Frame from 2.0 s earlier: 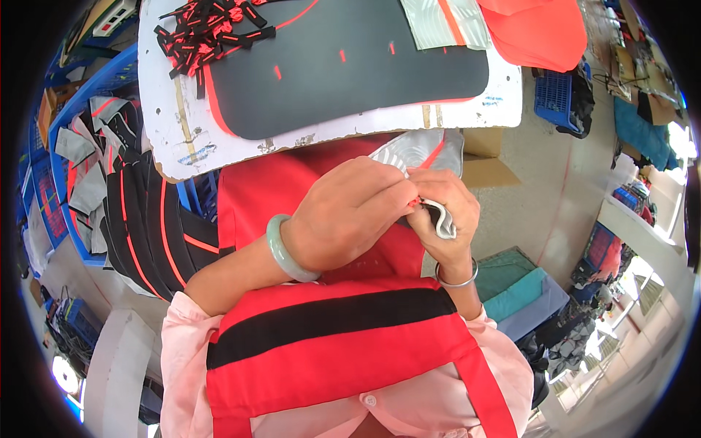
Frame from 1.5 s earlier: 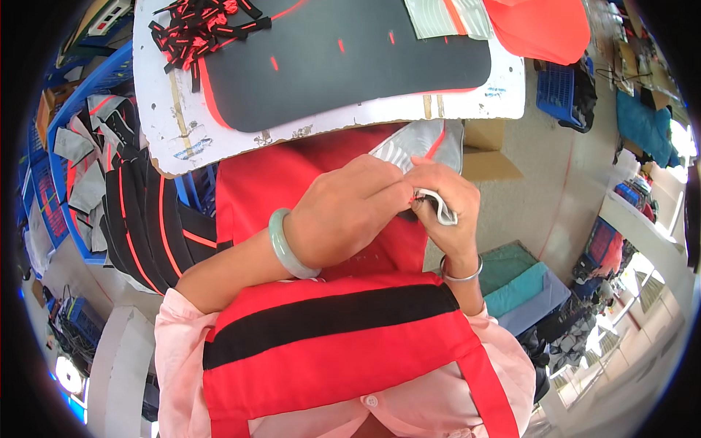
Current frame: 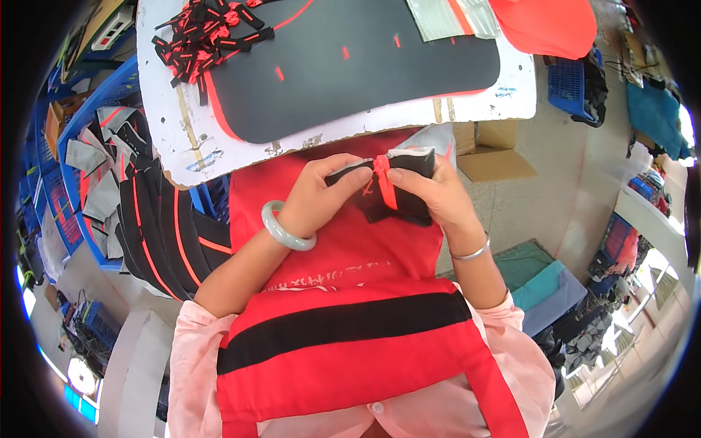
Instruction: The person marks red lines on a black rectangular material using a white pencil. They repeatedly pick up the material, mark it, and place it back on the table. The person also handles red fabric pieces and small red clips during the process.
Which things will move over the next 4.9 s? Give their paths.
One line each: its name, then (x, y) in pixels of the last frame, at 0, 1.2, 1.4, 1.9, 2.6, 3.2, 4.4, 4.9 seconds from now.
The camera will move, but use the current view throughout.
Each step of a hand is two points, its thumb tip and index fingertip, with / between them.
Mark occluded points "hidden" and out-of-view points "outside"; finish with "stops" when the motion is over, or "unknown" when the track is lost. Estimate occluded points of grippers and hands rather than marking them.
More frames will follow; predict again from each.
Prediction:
black and grey fabric strip with red zipper: (407, 181) (397, 164) (398, 165) (402, 165) (402, 173) (464, 138) (117, 299) (89, 281)
black and red zipper pull: (377, 171) (365, 168) (365, 165) (367, 191) (369, 185) (420, 145) (111, 328) (82, 290)
left hand: (370, 178)/(372, 177) (357, 153)/(362, 151) (356, 151)/(361, 149) (366, 204)/(366, 185) (364, 193)/(367, 184) (404, 138)/(407, 133) (113, 379)/(58, 300) (99, 311)/(96, 296)
right hand: (393, 174)/(385, 162) (372, 155)/(370, 148) (372, 151)/(370, 144) (375, 196)/(374, 185) (376, 195)/(375, 185) (416, 156)/(437, 161) (241, 240)/(238, 209) (405, 25)/(396, 11)

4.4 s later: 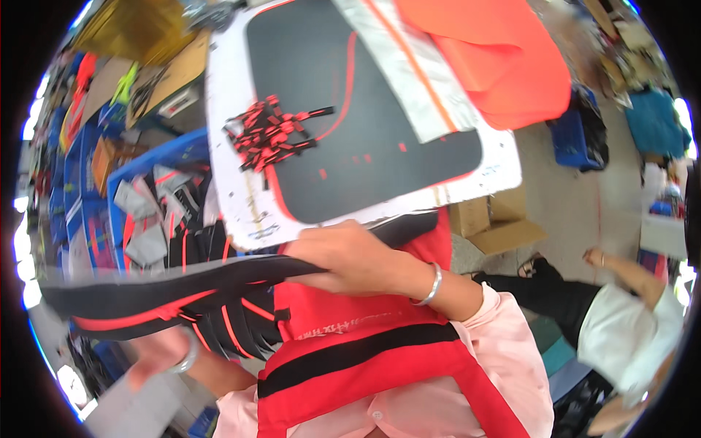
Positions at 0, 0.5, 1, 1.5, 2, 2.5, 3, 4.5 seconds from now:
black and grey fabric strip with red zipper: (192, 293) (128, 293) (147, 343) (179, 276) (174, 286) stops
black and grey fabric strip with red zipper: (407, 60) (407, 60) (399, 35) (408, 26) (404, 24) (428, 44) (456, 130) (401, 242)
black and red zipper pull: (173, 314) (119, 296) (143, 341) hidden hidden hidden hidden hidden
left hand: (140, 362)/(114, 281) (131, 319)/(130, 308) (143, 354)/(142, 348) (180, 293)/(162, 289) (235, 269)/(221, 263) (269, 258)/(269, 250) (412, 107)/(447, 110) (377, 219)/(381, 202)
right hand: (299, 278)/(300, 257) (413, 136)/(408, 124) (459, 113)/(469, 99) (472, 106)/(483, 96) (466, 107)/(474, 100) (500, 81)/(501, 86) (511, 256)/(508, 242) (402, 215)/(400, 202)

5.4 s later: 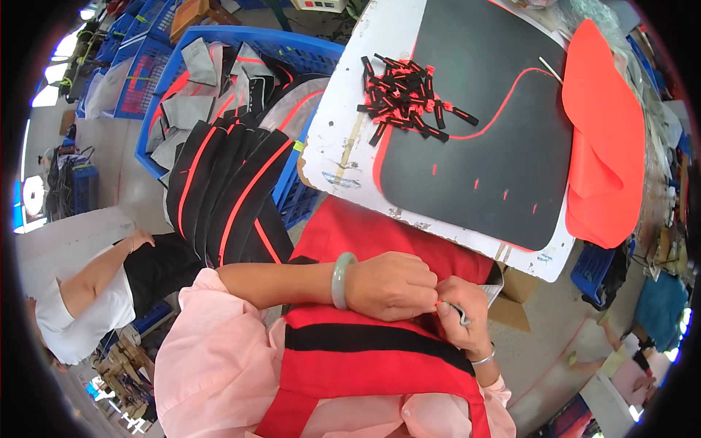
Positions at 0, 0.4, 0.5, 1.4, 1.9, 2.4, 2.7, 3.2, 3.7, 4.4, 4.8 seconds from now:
black and grey fabric strip with red zipper: (455, 312) (446, 281) (448, 277) (445, 267) (427, 264) (429, 268) (438, 270) (445, 275) (449, 282) (456, 284) (469, 298)
black and red zipper pull: hidden hidden hidden (405, 190) (407, 207) (409, 217) (428, 231) (432, 237) (442, 254) (449, 261) (460, 277)
left hand: (426, 308)/(422, 302) (399, 173)/(398, 170) (376, 129)/(375, 125) (417, 199)/(429, 200) (415, 211)/(423, 209) (418, 232)/(425, 214) (420, 241)/(432, 220) (423, 244)/(440, 228) (431, 252)/(454, 244) (435, 256)/(457, 253) (454, 287)/(467, 274)
right hand: (434, 304)/(439, 303) (452, 267)/(457, 257) (455, 259)/(461, 251) (443, 231)/(450, 231) (433, 240)/(440, 237) (434, 245)/(441, 239) (438, 246)/(445, 238) (445, 261)/(449, 251) (449, 270)/(448, 256) (450, 271)/(454, 255) (462, 285)/(469, 277)

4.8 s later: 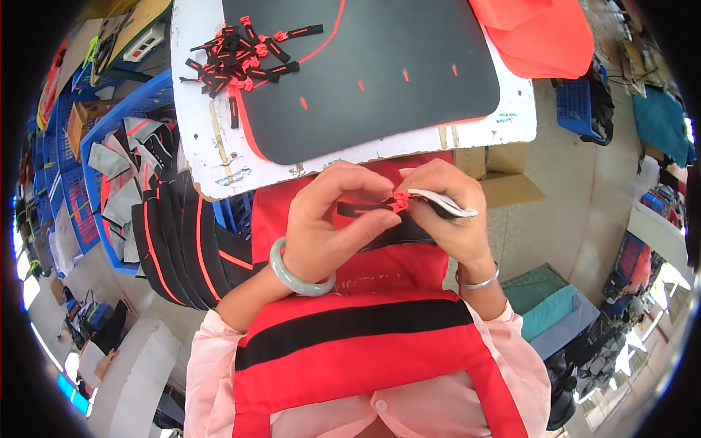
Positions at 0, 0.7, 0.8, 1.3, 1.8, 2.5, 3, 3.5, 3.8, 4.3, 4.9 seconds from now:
black and grey fabric strip with red zipper: (416, 219) (405, 212) (407, 212) (414, 219) (412, 221) (406, 222) (401, 220) (407, 210) (389, 205) (386, 196) (386, 194)
black and red zipper pull: (383, 204) (392, 195) (394, 195) (400, 201) (395, 203) (392, 202) (392, 191) (391, 205) (385, 193) (383, 185) (382, 188)
left hand: (387, 218)/(387, 196) (386, 221)/(378, 191) (388, 212)/(383, 183) (392, 209)/(395, 191) (392, 212)/(393, 198) (386, 207)/(388, 195) (385, 207)/(385, 183) (379, 202)/(384, 187) (375, 187)/(379, 182) (374, 175)/(376, 168) (372, 173)/(378, 171)
right hand: (404, 205)/(404, 193) (397, 195)/(393, 181) (398, 197)/(394, 183) (410, 201)/(400, 187) (410, 206)/(403, 192) (406, 206)/(399, 195) (404, 196)/(396, 184) (414, 202)/(409, 194) (394, 187)/(389, 182) (391, 177)/(388, 172) (388, 176)/(385, 171)

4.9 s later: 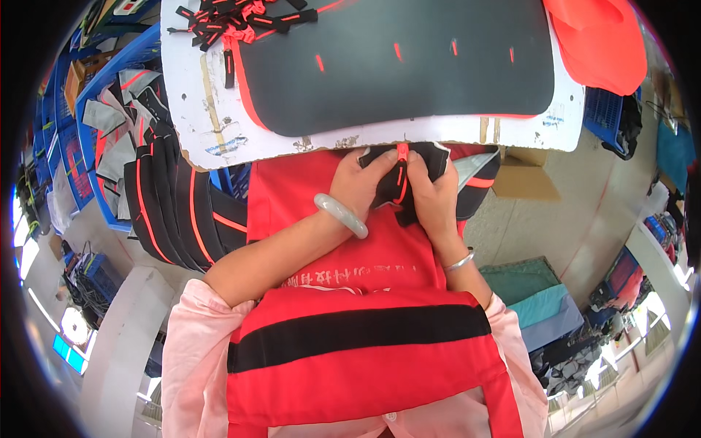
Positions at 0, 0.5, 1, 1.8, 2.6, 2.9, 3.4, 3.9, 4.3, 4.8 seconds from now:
black and grey fabric strip with red zipper: (405, 177) (440, 190) (443, 189) (442, 124) (253, 160) (192, 241) (128, 306) (181, 180) (167, 200) (159, 208)
bunch of black and red zipper pulls: (230, 19) (230, 19) (230, 19) (230, 19) (230, 19) (230, 19) (230, 19) (230, 19) (230, 19) (242, 1)
black and red zipper pull: (402, 170) (400, 218) (396, 230) (466, 162) (302, 209) (108, 332) (129, 325) hidden hidden hidden
red fabric pieces: (597, 42) (597, 42) (597, 42) (597, 42) (597, 42) (597, 42) (597, 42) (597, 42) outside outside
left hand: (393, 152)/(399, 149) (394, 229)/(403, 208) (392, 235)/(400, 224) (457, 153)/(457, 146) (222, 237)/(196, 182) (96, 324)/(90, 302) (103, 319)/(98, 303) (157, 189)/(148, 182) (126, 164)/(120, 156) (217, 11)/outside
right hand: (411, 157)/(407, 150) (407, 226)/(408, 208) (403, 227)/(402, 216) (458, 173)/(481, 176) (347, 181)/(342, 154) (305, 214)/(291, 189) (295, 198)/(294, 183) (424, 129)/(420, 117) outside (288, 9)/outside

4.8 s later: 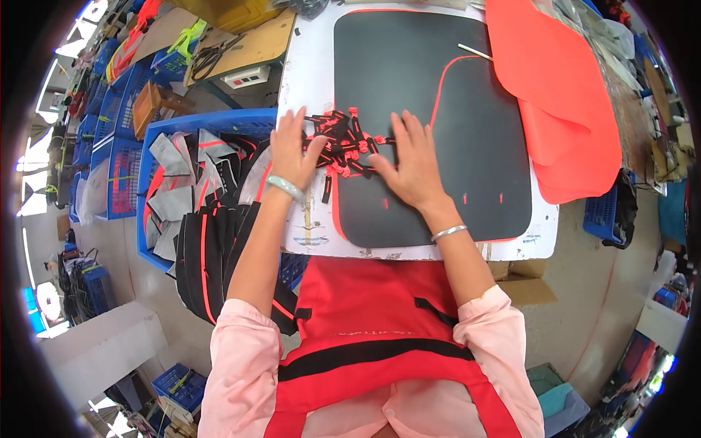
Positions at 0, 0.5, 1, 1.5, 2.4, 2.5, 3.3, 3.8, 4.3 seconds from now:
bunch of black and red zipper pulls: (342, 142) (331, 152) (315, 166) outside hidden hidden hidden hidden hidden
black and red zipper pull: hidden hidden (320, 124) (320, 124) (319, 124) (322, 121) (315, 177) hidden hidden
black rectangular template sheet: (433, 120) (433, 120) (433, 120) (433, 120) (433, 120) (433, 120) (433, 120) (433, 120) (417, 126)
red fabric pieces: (556, 99) (556, 99) (556, 99) (556, 99) (556, 99) (556, 99) (556, 99) (549, 86) (558, 96)
left hand: (321, 139)/(299, 110) (323, 155)/(324, 132) (305, 156)/(307, 143) outside (327, 143)/(320, 131) (320, 137)/(317, 134) (329, 190)/(324, 186) outside (323, 96)/(315, 102)
right hand: (371, 160)/(397, 117) (330, 162)/(334, 126) (321, 150)/(312, 143) outside (503, 147)/(489, 150) (484, 146)/(472, 150) (396, 184)/(395, 186) (530, 114)/(519, 120) (519, 146)/(517, 147)

